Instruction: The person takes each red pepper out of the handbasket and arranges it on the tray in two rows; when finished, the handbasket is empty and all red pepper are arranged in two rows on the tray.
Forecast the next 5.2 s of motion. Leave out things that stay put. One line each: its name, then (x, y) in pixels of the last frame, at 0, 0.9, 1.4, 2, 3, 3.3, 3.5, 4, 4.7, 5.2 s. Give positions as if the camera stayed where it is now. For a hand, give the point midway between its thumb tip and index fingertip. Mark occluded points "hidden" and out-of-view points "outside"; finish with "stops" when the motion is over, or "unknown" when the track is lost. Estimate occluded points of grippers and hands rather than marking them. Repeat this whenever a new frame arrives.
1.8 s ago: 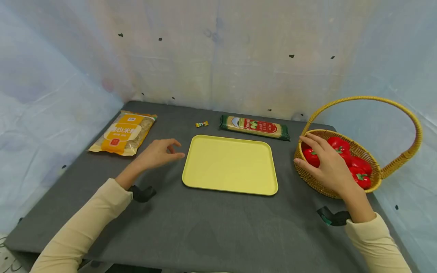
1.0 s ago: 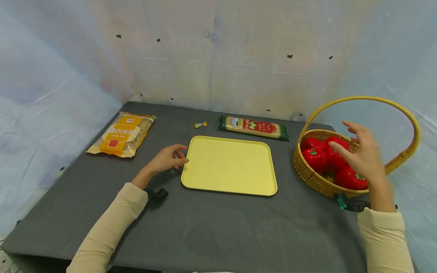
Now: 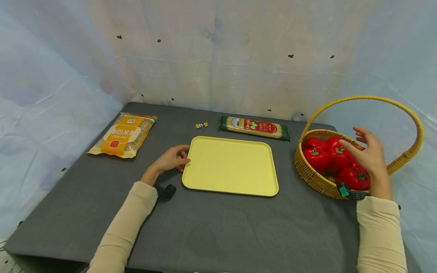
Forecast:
red bell pepper: (339, 157) (340, 157) (341, 156) (343, 141) (241, 132) (220, 134) (213, 135) (206, 136) stops
right hand: (347, 134) (338, 150) (339, 150) (345, 136) (242, 127) (219, 129) (211, 130) (204, 131) stops

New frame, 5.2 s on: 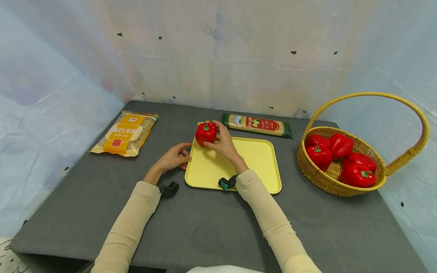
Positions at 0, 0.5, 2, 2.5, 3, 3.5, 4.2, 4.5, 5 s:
red bell pepper: (341, 146) (341, 146) (341, 146) (341, 146) (341, 146) (343, 147) (343, 146) (343, 144) (349, 133)
right hand: (205, 131) (210, 129) (340, 118) (354, 121) (350, 129) (347, 138) (343, 145) (343, 145) (348, 134)

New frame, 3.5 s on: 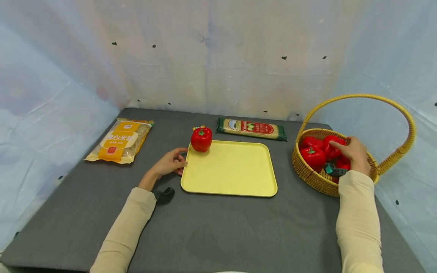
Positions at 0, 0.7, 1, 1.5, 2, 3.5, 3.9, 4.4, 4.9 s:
red bell pepper: (333, 147) (333, 146) (333, 145) (337, 134) (335, 133) (250, 132) (236, 135) (232, 140) (230, 140)
right hand: (339, 139) (335, 146) (335, 145) (339, 135) (335, 134) (245, 130) (232, 133) (228, 138) (227, 138)

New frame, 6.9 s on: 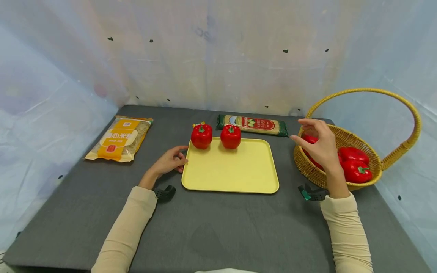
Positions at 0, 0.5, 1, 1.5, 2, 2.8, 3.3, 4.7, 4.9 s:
red bell pepper: (326, 159) (326, 159) (326, 159) (326, 159) (325, 159) (328, 154) (328, 138) (266, 135) (264, 138)
right hand: (294, 130) (321, 129) (326, 139) (321, 148) (321, 151) (329, 147) (328, 132) (266, 130) (262, 133)

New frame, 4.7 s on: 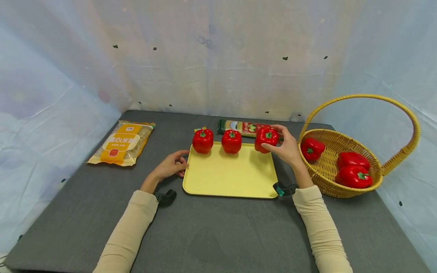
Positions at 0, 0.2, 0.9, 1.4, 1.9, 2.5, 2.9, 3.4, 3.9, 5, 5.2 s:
right hand: (266, 135) (262, 138) (260, 139) (261, 138) (267, 133) (300, 129) (319, 127) (326, 128) (319, 139) (312, 147) (314, 146)

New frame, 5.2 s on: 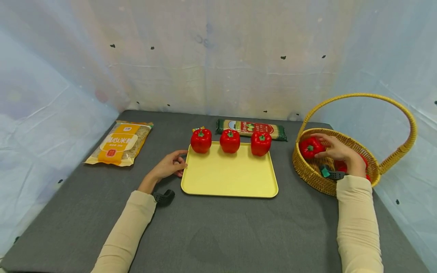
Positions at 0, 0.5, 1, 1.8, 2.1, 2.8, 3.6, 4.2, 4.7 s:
red bell pepper: (311, 148) (316, 141) (308, 142) (226, 139) (207, 150) (200, 157) (197, 159) stops
right hand: (312, 146) (320, 139) (314, 139) (228, 137) (208, 148) (200, 155) stops

